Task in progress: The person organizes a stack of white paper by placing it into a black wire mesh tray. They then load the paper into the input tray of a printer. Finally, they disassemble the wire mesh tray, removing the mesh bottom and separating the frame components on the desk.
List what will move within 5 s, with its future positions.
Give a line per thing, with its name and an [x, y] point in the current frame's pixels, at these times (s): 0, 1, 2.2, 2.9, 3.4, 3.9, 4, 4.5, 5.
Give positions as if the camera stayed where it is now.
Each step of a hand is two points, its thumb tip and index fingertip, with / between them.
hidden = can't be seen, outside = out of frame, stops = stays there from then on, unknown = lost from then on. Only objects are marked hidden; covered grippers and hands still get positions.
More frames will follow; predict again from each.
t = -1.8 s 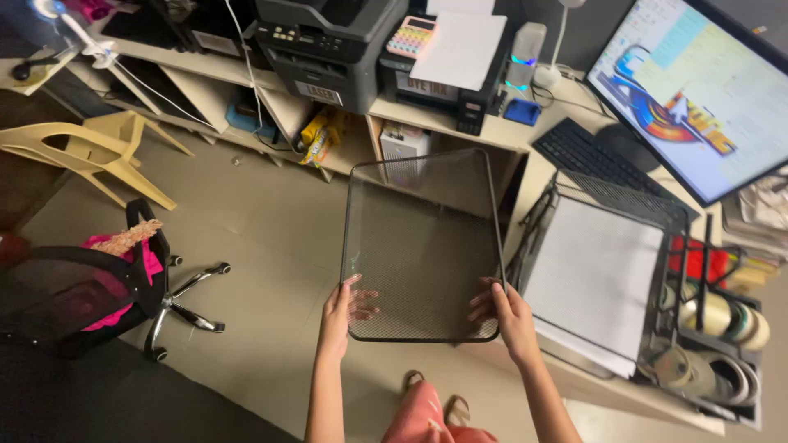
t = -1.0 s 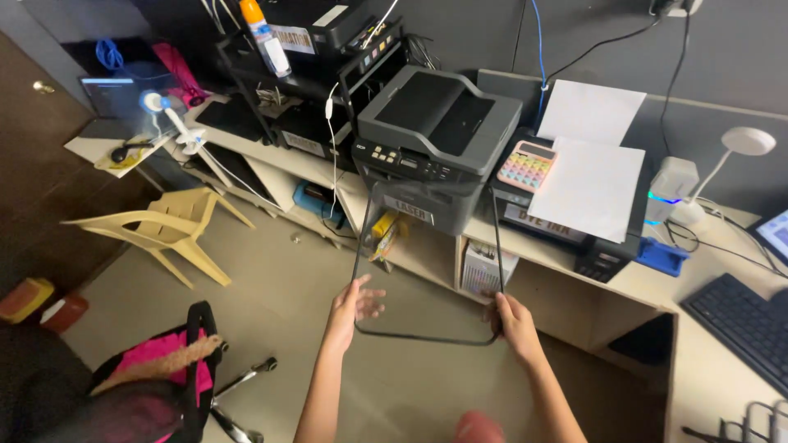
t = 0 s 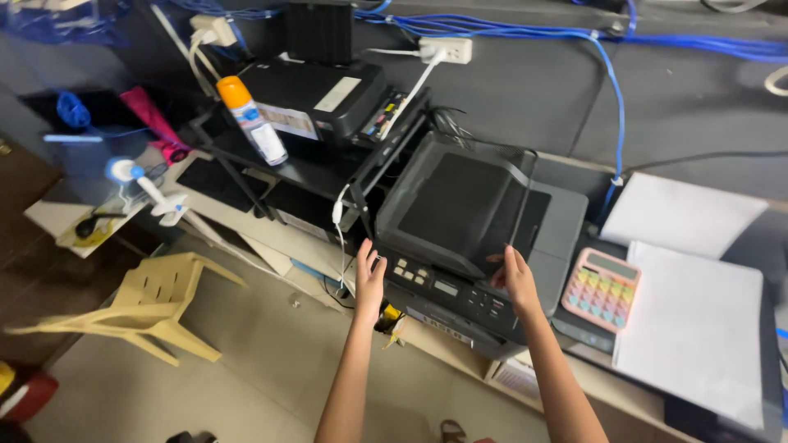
black wire mesh tray: [456, 206] [459, 171] stops
left hand: [383, 260]/[369, 241] outside outside outside outside outside outside outside outside
right hand: [509, 248]/[493, 256] outside outside outside outside outside outside outside outside

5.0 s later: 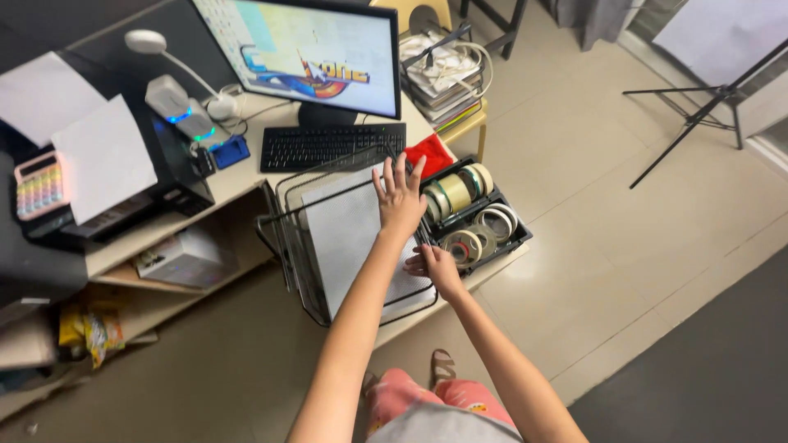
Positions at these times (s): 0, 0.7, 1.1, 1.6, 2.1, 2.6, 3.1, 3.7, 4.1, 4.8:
black wire mesh tray: [357, 240] [356, 252] [356, 260] [351, 267] [363, 310] [370, 356] [314, 421] [139, 418] outside outside
left hand: [423, 196]/[422, 158] [415, 200]/[403, 156] [263, 300]/[252, 290] [282, 285]/[271, 273] [280, 284]/[273, 272] [291, 363]/[304, 352] outside/[246, 440] outside outside outside
right hand: [425, 245]/[413, 251] [427, 274]/[417, 278] [413, 262]/[404, 264] [409, 270]/[401, 270] [424, 316]/[415, 313] [433, 371]/[423, 364] [383, 418]/[373, 412] [200, 388]/[197, 394] [35, 334]/[32, 323] outside

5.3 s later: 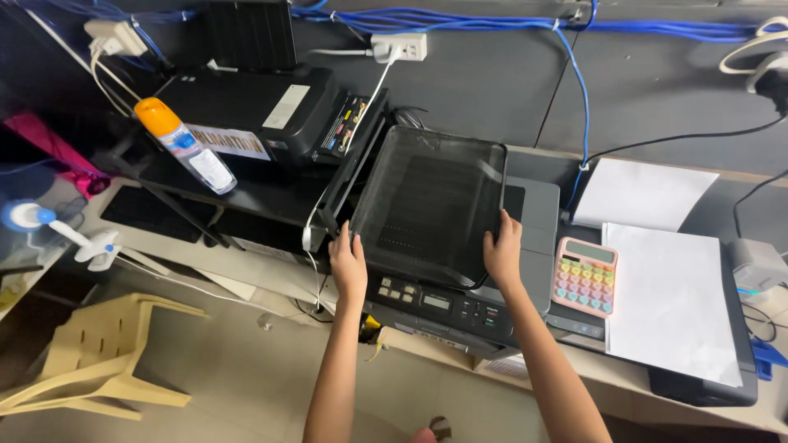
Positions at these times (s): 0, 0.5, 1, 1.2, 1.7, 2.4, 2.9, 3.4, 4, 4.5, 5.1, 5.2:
black wire mesh tray: [430, 206] [452, 165] stops
left hand: [358, 237]/[347, 223] [391, 272]/[378, 252] outside/[577, 429] outside outside outside outside outside outside outside outside outside
right hand: [489, 233]/[504, 210] [503, 258]/[523, 227] outside/[620, 417] outside outside outside outside outside outside outside outside outside

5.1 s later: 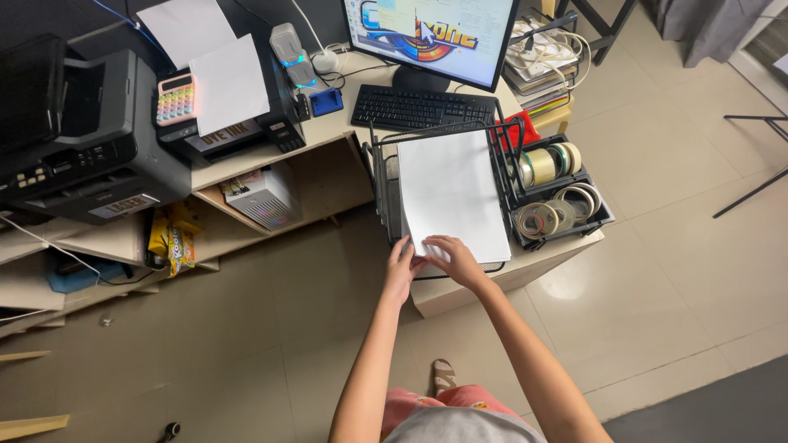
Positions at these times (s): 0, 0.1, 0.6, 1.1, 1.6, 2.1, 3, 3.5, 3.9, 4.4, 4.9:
stack of white paper: [452, 199] [452, 199] [451, 197] [450, 201] [430, 234] [412, 301] [452, 285] [457, 245] [446, 193] [453, 203] [455, 212]
left hand: [411, 246]/[412, 236] [411, 245]/[412, 235] [409, 246]/[412, 236] [422, 242]/[420, 239] [406, 269]/[403, 256] [392, 319]/[389, 292] [415, 300]/[414, 284] [413, 288]/[406, 267] [409, 225]/[389, 209] [374, 204]/[386, 208] [405, 199]/[393, 186]
right hand: [427, 259]/[425, 241] [427, 257]/[425, 241] [430, 249]/[428, 241] [438, 253]/[431, 235] [460, 250]/[432, 222] [439, 263]/[446, 228] [499, 270]/[498, 252] [501, 263]/[504, 237] [490, 206]/[502, 187] [501, 200]/[503, 187] [506, 197]/[519, 186]

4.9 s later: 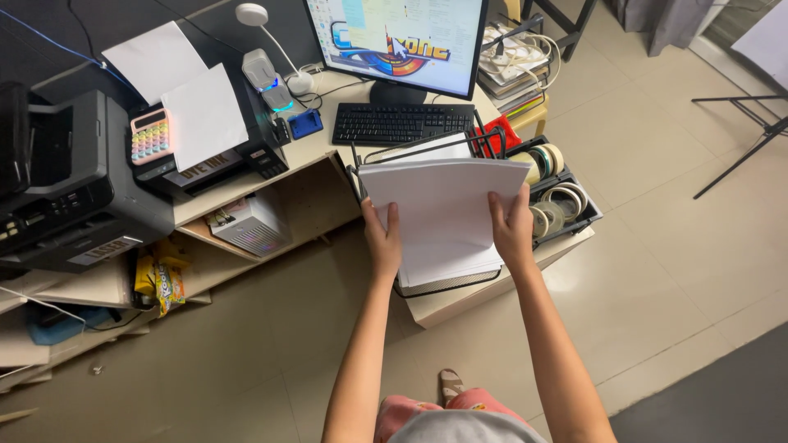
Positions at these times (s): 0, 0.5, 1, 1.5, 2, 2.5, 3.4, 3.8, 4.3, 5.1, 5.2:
stack of white paper: [446, 215] [443, 217] [449, 200] [428, 192] [280, 267] [226, 236] [235, 129] [245, 128] [230, 127] stops
printer paper drawer: [103, 251] [103, 251] [103, 251] [103, 251] [103, 251] [103, 251] hidden hidden hidden [131, 272] [139, 274]
left hand: [395, 207]/[382, 195] [393, 210]/[383, 205] [401, 220]/[386, 207] [376, 228]/[369, 221] [243, 301]/[242, 296] [191, 262]/[186, 257] [206, 162]/[202, 156] [219, 161]/[211, 153] [167, 176]/[171, 189] [137, 276]/[146, 275] [143, 277]/[149, 275]
right hand: [493, 197]/[505, 185] [488, 210]/[497, 196] [484, 221]/[492, 204] [475, 234]/[478, 218] [325, 257]/[329, 252] [257, 229]/[260, 224] [261, 125]/[264, 122] [277, 129]/[288, 121] [154, 174]/[161, 174] [156, 271]/[157, 274] [164, 269]/[162, 272]

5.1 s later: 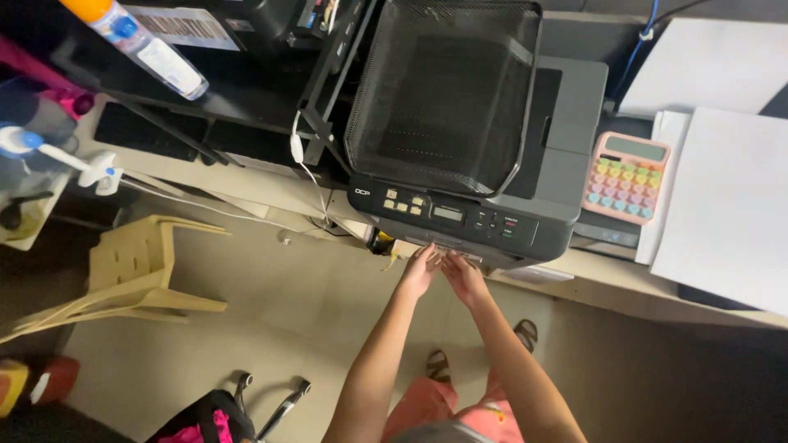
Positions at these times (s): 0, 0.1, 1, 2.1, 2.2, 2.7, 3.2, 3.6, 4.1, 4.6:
printer paper drawer: [441, 251] [442, 253] [450, 246] [446, 260] [444, 272] [441, 291] [449, 300] stops
left hand: [433, 246]/[436, 245] [433, 246]/[435, 243] [446, 242]/[442, 244] [437, 280]/[432, 293] [431, 297]/[428, 306] [427, 338]/[424, 336] [431, 351]/[423, 360] [530, 315]/[530, 320] [719, 291]/[723, 278] [674, 247]/[643, 229]
right hand: [455, 257]/[448, 252] [458, 253]/[450, 250] [466, 249]/[475, 247] [454, 283]/[473, 299] [447, 301]/[461, 308] [441, 338]/[437, 338] [434, 362]/[424, 369] [569, 320]/[551, 332] [767, 310]/outside [775, 259]/[782, 255]

